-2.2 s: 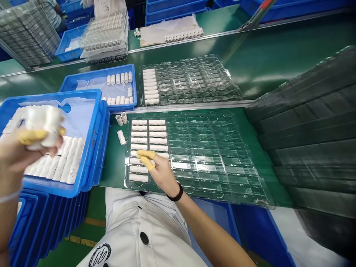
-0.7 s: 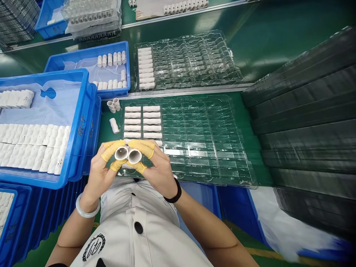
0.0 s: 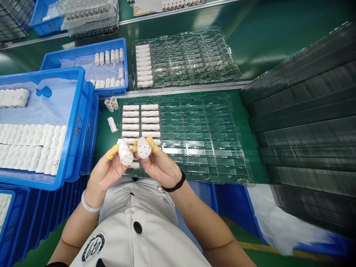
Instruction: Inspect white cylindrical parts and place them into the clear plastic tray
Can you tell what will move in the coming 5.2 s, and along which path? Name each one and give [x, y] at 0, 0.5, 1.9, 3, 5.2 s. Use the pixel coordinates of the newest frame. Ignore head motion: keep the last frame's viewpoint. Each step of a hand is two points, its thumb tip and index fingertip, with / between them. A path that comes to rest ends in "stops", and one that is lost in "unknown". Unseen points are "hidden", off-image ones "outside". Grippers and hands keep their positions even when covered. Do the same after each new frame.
white cylindrical part: [144, 148] [143, 145] [150, 155] [150, 149] [149, 151]
right hand: [142, 133]/[136, 142] [144, 133]/[137, 141] [148, 133]/[136, 139] [149, 133]/[140, 137] [147, 140]/[144, 142]

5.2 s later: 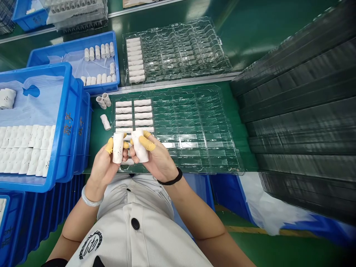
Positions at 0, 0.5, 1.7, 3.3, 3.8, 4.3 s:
white cylindrical part: hidden [118, 147] [147, 162] hidden hidden hidden
white cylindrical part: [140, 146] [139, 145] [148, 153] stops
white cylindrical part: hidden hidden hidden hidden outside [97, 150]
white cylindrical part: hidden hidden hidden hidden [20, 127] [109, 150]
right hand: [138, 135]/[136, 137] [140, 134]/[133, 129] [161, 145]/[152, 140] unknown

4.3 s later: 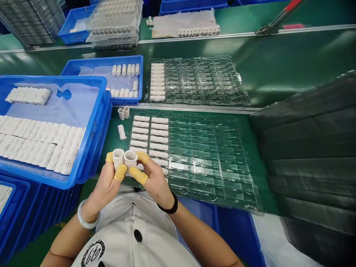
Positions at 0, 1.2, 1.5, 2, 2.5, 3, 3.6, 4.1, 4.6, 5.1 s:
white cylindrical part: [118, 158] [131, 167] [134, 160] [136, 158] [135, 159] [135, 162] [136, 160] [137, 166] [144, 175] [132, 159]
white cylindrical part: [131, 161] [149, 169] [153, 160] [155, 159] [155, 159] [158, 166] [160, 165] [160, 168] [158, 167] [160, 170]
left hand: [124, 163]/[124, 159] [135, 162]/[135, 156] [125, 155]/[135, 153] [128, 154]/[137, 153] [129, 151]/[139, 150] [136, 149]/[141, 146] [132, 145]/[143, 157] [141, 161]/[149, 164] [152, 179]/[145, 181] [140, 158]/[140, 162]
right hand: [128, 167]/[126, 160] [147, 163]/[141, 158] [150, 152]/[146, 151] [153, 151]/[147, 152] [153, 150]/[147, 151] [159, 151]/[147, 150] [164, 148]/[150, 155] [162, 149]/[145, 153] [160, 148]/[138, 152] [161, 150]/[146, 156]

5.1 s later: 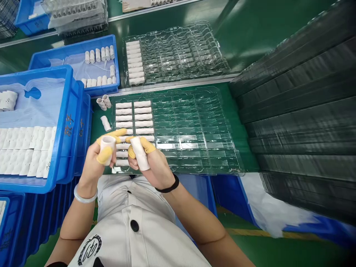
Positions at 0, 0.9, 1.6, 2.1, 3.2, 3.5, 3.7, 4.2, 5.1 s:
white cylindrical part: [108, 149] [107, 162] [112, 154] [115, 149] [116, 148] [115, 147] [114, 148] [116, 148] [119, 145]
white cylindrical part: [140, 154] [140, 154] [142, 153] [136, 151] [139, 151] [137, 151] [139, 151] [137, 150] [139, 146]
left hand: [113, 146]/[119, 150] [114, 161]/[120, 166] [107, 133]/[122, 146] [109, 132]/[121, 135] [109, 133]/[123, 138] [108, 134]/[123, 139] [109, 135]/[122, 138] [110, 132]/[122, 140] [114, 133]/[127, 135]
right hand: [138, 134]/[126, 143] [135, 135]/[126, 145] [140, 131]/[127, 144] [139, 130]/[125, 139] [137, 135]/[131, 145] [137, 136]/[127, 139] [136, 138]/[128, 140] [138, 132]/[129, 140] [141, 136]/[135, 131]

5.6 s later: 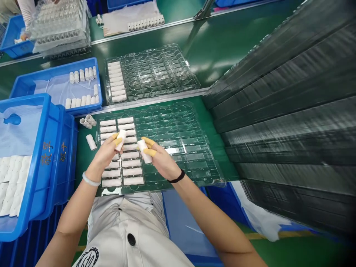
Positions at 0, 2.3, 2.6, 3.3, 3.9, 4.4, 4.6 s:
white cylindrical part: [120, 140] [142, 119] stops
white cylindrical part: [145, 151] [143, 125] stops
white cylindrical part: hidden hidden outside [87, 188] [89, 187] [87, 176] [97, 171]
white cylindrical part: hidden hidden outside [104, 178] [103, 185] [115, 171] [117, 167]
right hand: [142, 149]/[140, 139] [141, 141]/[136, 137] [128, 147]/[123, 143] [97, 189]/[96, 175] [98, 189]/[92, 174] [111, 158]/[104, 165] [115, 156]/[108, 162]

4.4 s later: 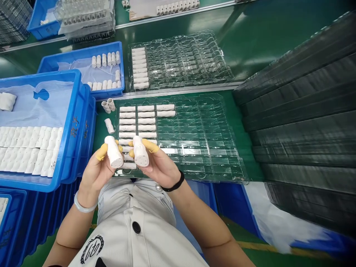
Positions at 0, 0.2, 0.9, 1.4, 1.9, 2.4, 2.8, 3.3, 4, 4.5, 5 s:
white cylindrical part: [113, 152] [121, 149] [123, 147] [123, 147] [120, 151] [119, 152] [120, 153] [120, 152] [120, 150] [122, 151] [123, 148]
white cylindrical part: [140, 151] [140, 149] [141, 147] [141, 148] [147, 155] [146, 151] stops
left hand: [108, 142]/[114, 142] [116, 140]/[121, 142] [114, 144]/[124, 137] [113, 145]/[123, 138] [116, 141]/[127, 139] [113, 138]/[127, 141] [116, 137]/[126, 142] [115, 137]/[129, 144] [113, 137]/[127, 143] [119, 138]/[127, 145] [120, 138]/[128, 143]
right hand: [137, 138]/[130, 144] [137, 139]/[133, 142] [140, 141]/[134, 142] [140, 141]/[134, 142] [144, 139]/[134, 138] [146, 135]/[135, 138] [143, 135]/[137, 139] [146, 139]/[134, 141] [147, 133]/[132, 140] [147, 134]/[132, 140] [148, 133]/[134, 136]

